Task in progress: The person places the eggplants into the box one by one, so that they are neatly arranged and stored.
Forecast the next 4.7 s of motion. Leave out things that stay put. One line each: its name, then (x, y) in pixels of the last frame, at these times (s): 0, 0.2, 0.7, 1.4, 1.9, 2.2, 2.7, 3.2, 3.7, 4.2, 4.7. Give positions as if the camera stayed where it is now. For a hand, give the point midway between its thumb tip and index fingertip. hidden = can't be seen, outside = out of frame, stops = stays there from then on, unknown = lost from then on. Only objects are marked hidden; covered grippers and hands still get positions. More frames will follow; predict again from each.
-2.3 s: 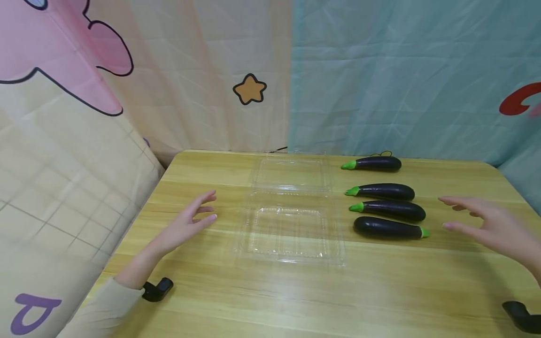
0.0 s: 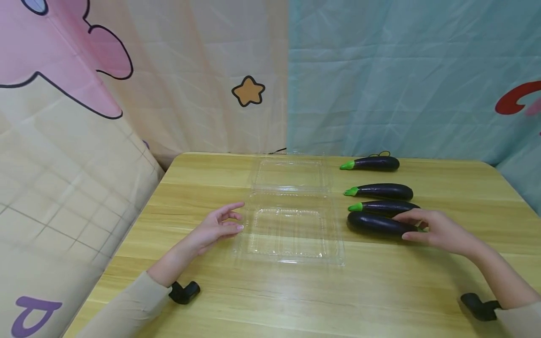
dark purple eggplant with green stem: (385, 225) (384, 221) (377, 210) (356, 203) (324, 202) (306, 203) (291, 206) (287, 211) stops
right hand: (398, 229) (398, 227) (392, 214) (369, 206) (335, 203) (316, 204) (296, 206) (293, 211) stops

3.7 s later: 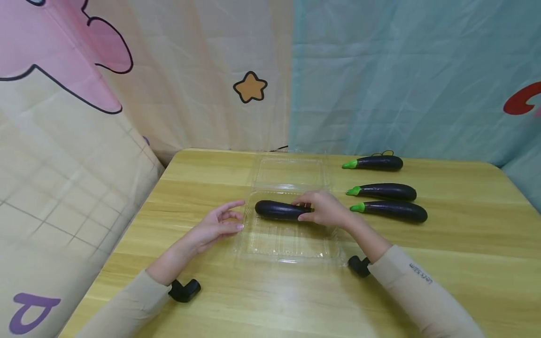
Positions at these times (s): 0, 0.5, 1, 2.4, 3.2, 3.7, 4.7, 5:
right hand: (293, 213) (294, 214) (294, 210) (350, 201) (384, 205) (409, 207) (418, 209) (416, 210)

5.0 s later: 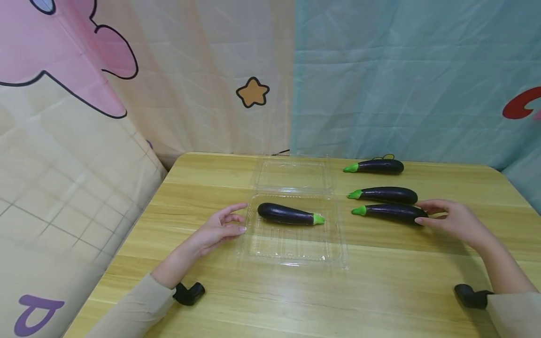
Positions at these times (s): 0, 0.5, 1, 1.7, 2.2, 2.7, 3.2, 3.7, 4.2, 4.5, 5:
dark purple eggplant with green stem: (392, 212) (392, 211) (391, 211) (391, 212) (390, 209) (389, 207) (387, 206) (382, 206) (373, 205) (368, 206) (359, 204)
right hand: (417, 212) (414, 212) (413, 213) (414, 214) (413, 211) (413, 209) (412, 208) (407, 208) (398, 208) (392, 208) (381, 206)

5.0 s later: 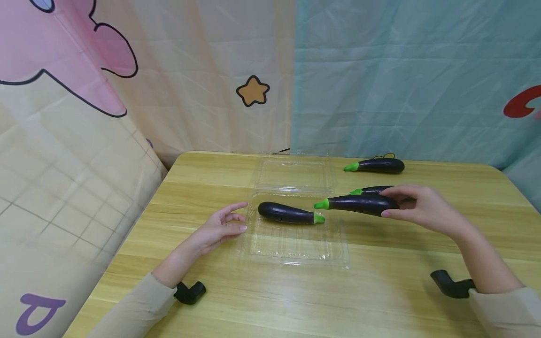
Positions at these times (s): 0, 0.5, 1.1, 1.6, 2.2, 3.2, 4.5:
dark purple eggplant with green stem: (359, 204) (349, 205) (335, 206) (323, 207) (306, 211) (294, 220) (291, 225)
right hand: (381, 205) (370, 207) (356, 207) (343, 207) (326, 211) (308, 220) (306, 226)

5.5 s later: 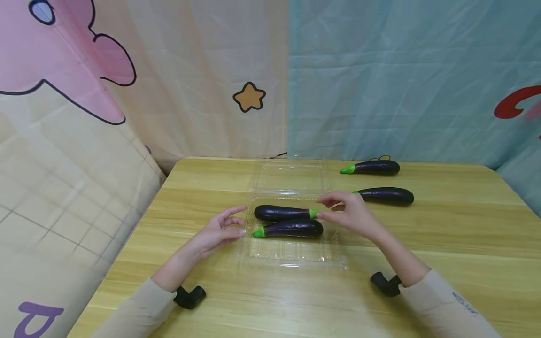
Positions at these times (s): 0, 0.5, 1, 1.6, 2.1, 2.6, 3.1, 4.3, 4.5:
right hand: (317, 210) (338, 204) (361, 195) (384, 192) (396, 190) (397, 189) (398, 188) (397, 193) (397, 193)

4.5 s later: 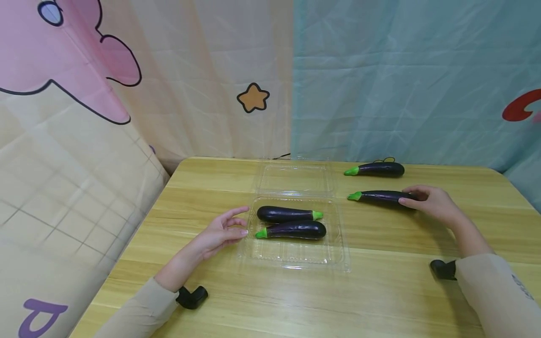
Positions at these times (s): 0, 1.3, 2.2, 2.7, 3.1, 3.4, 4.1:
dark purple eggplant with green stem: (385, 197) (383, 195) (379, 197) (368, 200) (360, 201) (354, 202) (341, 207)
right hand: (401, 195) (400, 193) (397, 194) (386, 197) (378, 197) (373, 199) (357, 203)

